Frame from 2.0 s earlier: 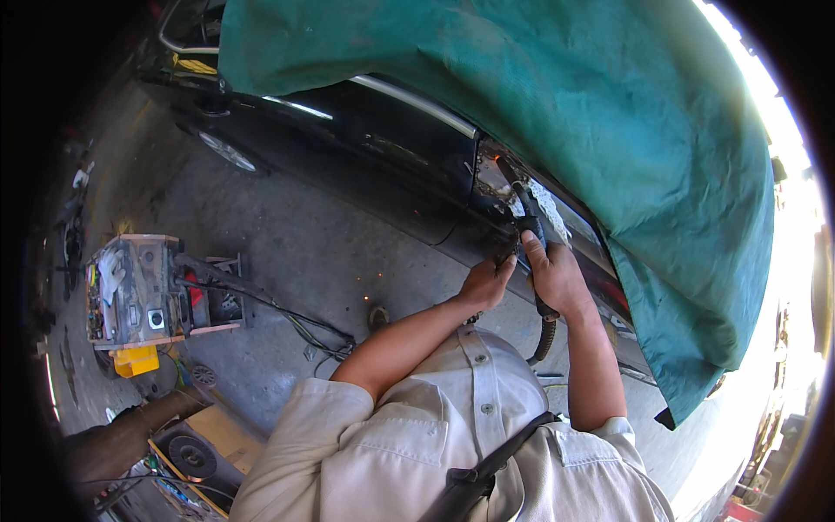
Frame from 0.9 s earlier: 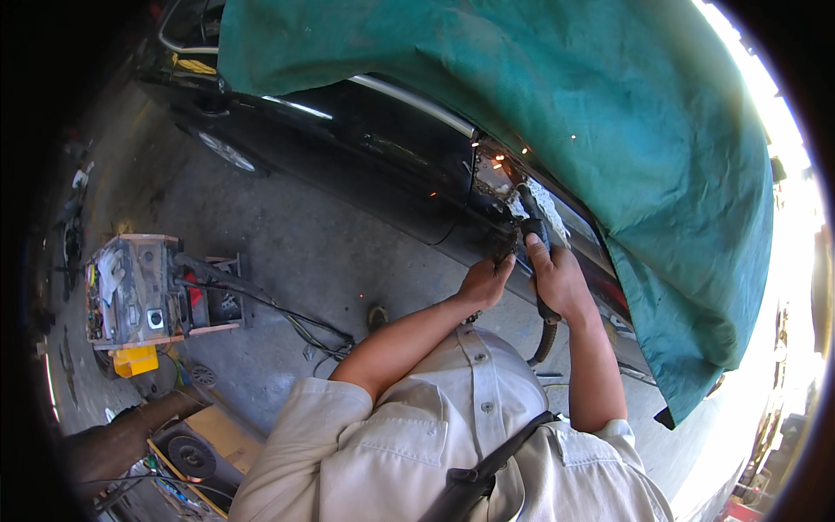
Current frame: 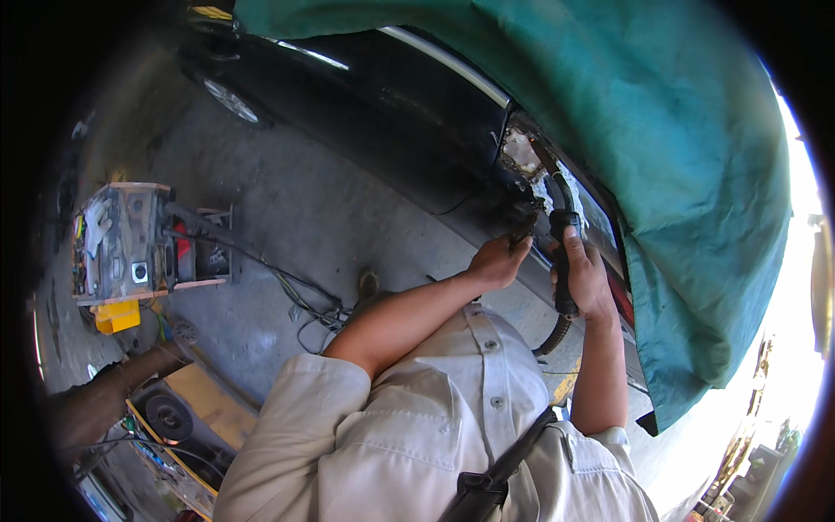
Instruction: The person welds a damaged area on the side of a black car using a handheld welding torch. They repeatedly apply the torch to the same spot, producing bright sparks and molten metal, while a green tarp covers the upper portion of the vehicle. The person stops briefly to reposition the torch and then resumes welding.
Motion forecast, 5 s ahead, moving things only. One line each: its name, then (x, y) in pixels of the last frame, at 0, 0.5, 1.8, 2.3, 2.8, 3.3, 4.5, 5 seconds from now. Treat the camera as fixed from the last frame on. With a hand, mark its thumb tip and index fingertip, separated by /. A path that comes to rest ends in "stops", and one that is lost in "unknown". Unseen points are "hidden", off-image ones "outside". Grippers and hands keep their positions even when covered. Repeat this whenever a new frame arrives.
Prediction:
black welding torch: (564, 217) (560, 213) (559, 211) (559, 209) (556, 202) (560, 211) (552, 241) (559, 250)
right hand: (570, 224)/(553, 254) (565, 218)/(550, 247) (561, 217)/(550, 248) (561, 217)/(550, 249) (558, 211)/(548, 249) (560, 220)/(551, 251) (550, 264)/(547, 283) (554, 268)/(548, 290)

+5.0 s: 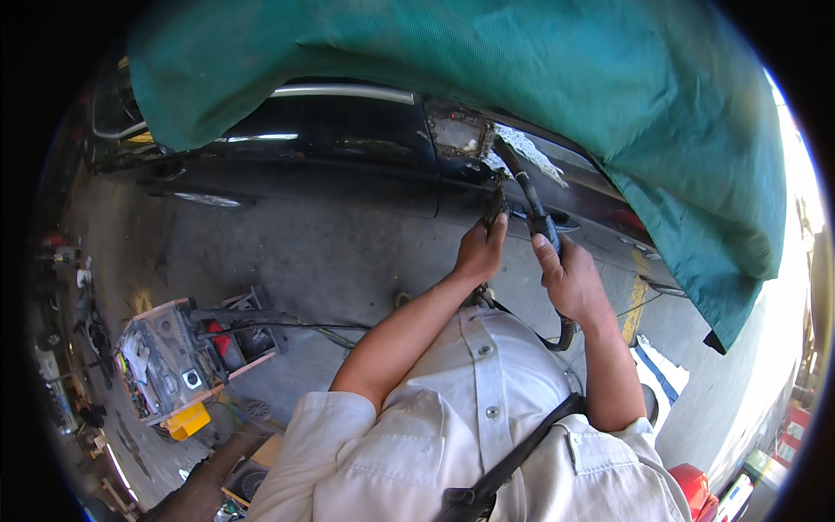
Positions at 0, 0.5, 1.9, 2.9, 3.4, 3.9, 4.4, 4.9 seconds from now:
black welding torch: (538, 214) (536, 214) (528, 198) (519, 192) (513, 185) (512, 185) (498, 201) (495, 212)
left hand: (505, 215)/(500, 228) (506, 215)/(499, 227) (506, 214)/(500, 221) (502, 214)/(501, 215) (506, 213)/(500, 210) (506, 213)/(504, 215) (507, 218)/(505, 226) (506, 224)/(505, 226)
right hand: (537, 236)/(546, 257) (533, 235)/(544, 255) (523, 211)/(540, 235) (516, 205)/(530, 229) (511, 200)/(529, 226) (508, 199)/(529, 229) (493, 216)/(517, 235) (494, 233)/(517, 245)

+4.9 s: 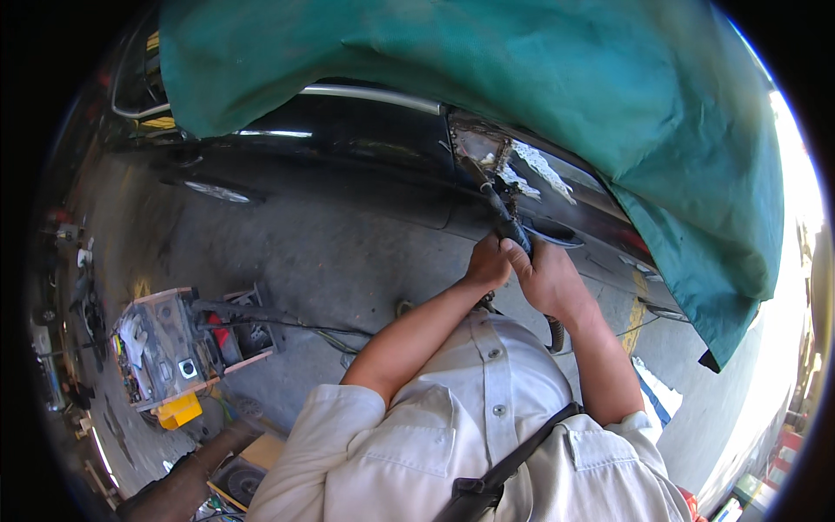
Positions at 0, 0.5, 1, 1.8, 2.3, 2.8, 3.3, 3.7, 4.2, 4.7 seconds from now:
black welding torch: (508, 223) (490, 238) (498, 227) (497, 220) (501, 218) stops
metal ground clamp: (500, 224) (509, 220) (512, 217) (512, 215) (515, 215) (515, 213) hidden hidden hidden hidden
right hand: (507, 241)/(526, 256) (489, 255)/(510, 269) (493, 245)/(517, 253) (489, 234)/(515, 241) (495, 236)/(517, 245) stops

